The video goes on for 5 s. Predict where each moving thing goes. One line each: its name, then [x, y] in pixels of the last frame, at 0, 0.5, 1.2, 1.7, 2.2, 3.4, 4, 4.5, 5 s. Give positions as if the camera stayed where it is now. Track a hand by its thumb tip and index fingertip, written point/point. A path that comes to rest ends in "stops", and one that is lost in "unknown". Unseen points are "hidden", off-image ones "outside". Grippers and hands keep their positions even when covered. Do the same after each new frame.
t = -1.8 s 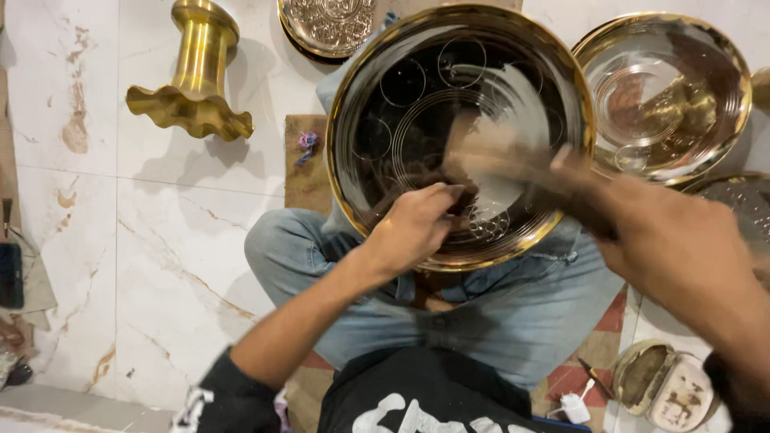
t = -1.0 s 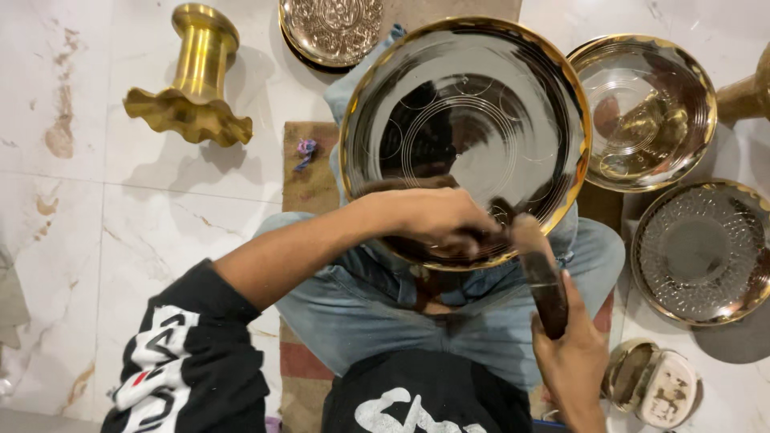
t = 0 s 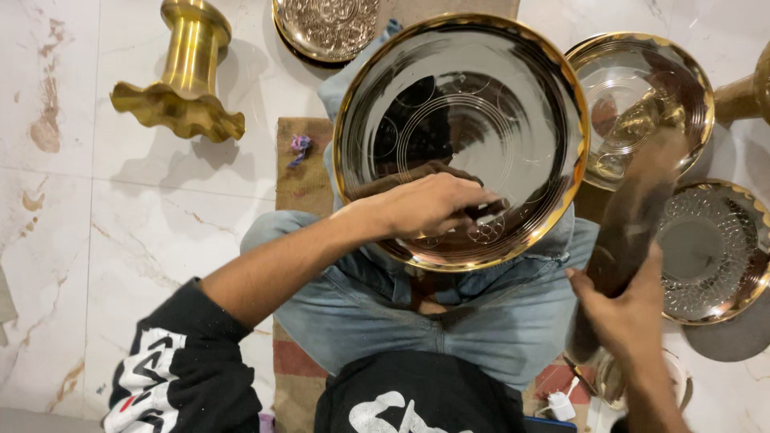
long wooden mallet stick: [617, 255] [574, 161] [569, 156] [590, 168] [600, 256] [589, 256] [589, 164] [590, 172] [559, 169]
small metal chisel punch: [486, 210] [432, 199] [406, 206] [445, 194] [478, 210] [489, 199] [423, 196] [412, 206] [413, 200]
left hand: [471, 229]/[504, 201] [441, 209]/[433, 181] [431, 208]/[409, 196] [447, 214]/[445, 186] [468, 232]/[488, 204] [473, 208]/[515, 189] [442, 201]/[425, 187] [437, 200]/[415, 201] [437, 199]/[419, 197]
right hand: [574, 267]/[632, 229] [581, 201]/[541, 113] [548, 171]/[482, 126] [578, 207]/[573, 114] [567, 273]/[611, 214] [574, 270]/[599, 221] [587, 177]/[498, 130] [570, 180]/[498, 130] [543, 193]/[473, 103]

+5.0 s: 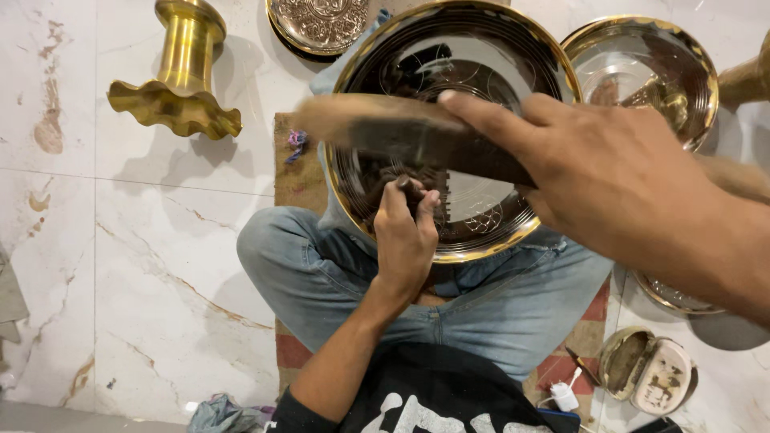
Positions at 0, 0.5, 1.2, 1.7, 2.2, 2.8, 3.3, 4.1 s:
long wooden mallet stick: [553, 156] [609, 171] [624, 257] [591, 268] [626, 161] [577, 189] [515, 145] [618, 157]
small metal chisel punch: [410, 192] [444, 181] [486, 182] [496, 203] [456, 166] [405, 208] [402, 193] [428, 182]
left hand: [434, 191]/[417, 189] [453, 197]/[446, 180] [478, 206]/[504, 170] [469, 221]/[513, 200] [461, 185]/[463, 147] [423, 202]/[393, 175] [428, 188]/[413, 192] [444, 182]/[431, 175]
right hand: [538, 181]/[465, 91] [598, 206]/[565, 131] [565, 257]/[593, 252] [567, 277]/[613, 252] [593, 200]/[605, 114] [533, 178]/[430, 143] [509, 165]/[438, 86] [579, 194]/[536, 95]

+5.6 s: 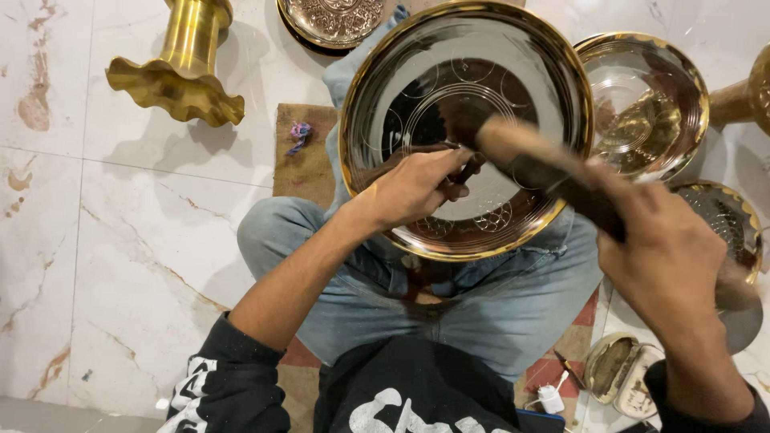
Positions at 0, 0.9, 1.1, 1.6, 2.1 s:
long wooden mallet stick: [608, 210] [568, 294] [610, 290] [578, 288] [570, 280]
small metal chisel punch: [466, 170] [333, 180] [371, 234] [375, 234] [497, 179]
left hand: [464, 190]/[482, 155] [350, 184]/[329, 165] [383, 240]/[376, 218] [386, 239]/[376, 210] [481, 202]/[521, 171]
right hand: [588, 226]/[602, 156] [534, 300]/[576, 273] [564, 294]/[617, 278] [536, 297]/[567, 287] [526, 303]/[589, 274]

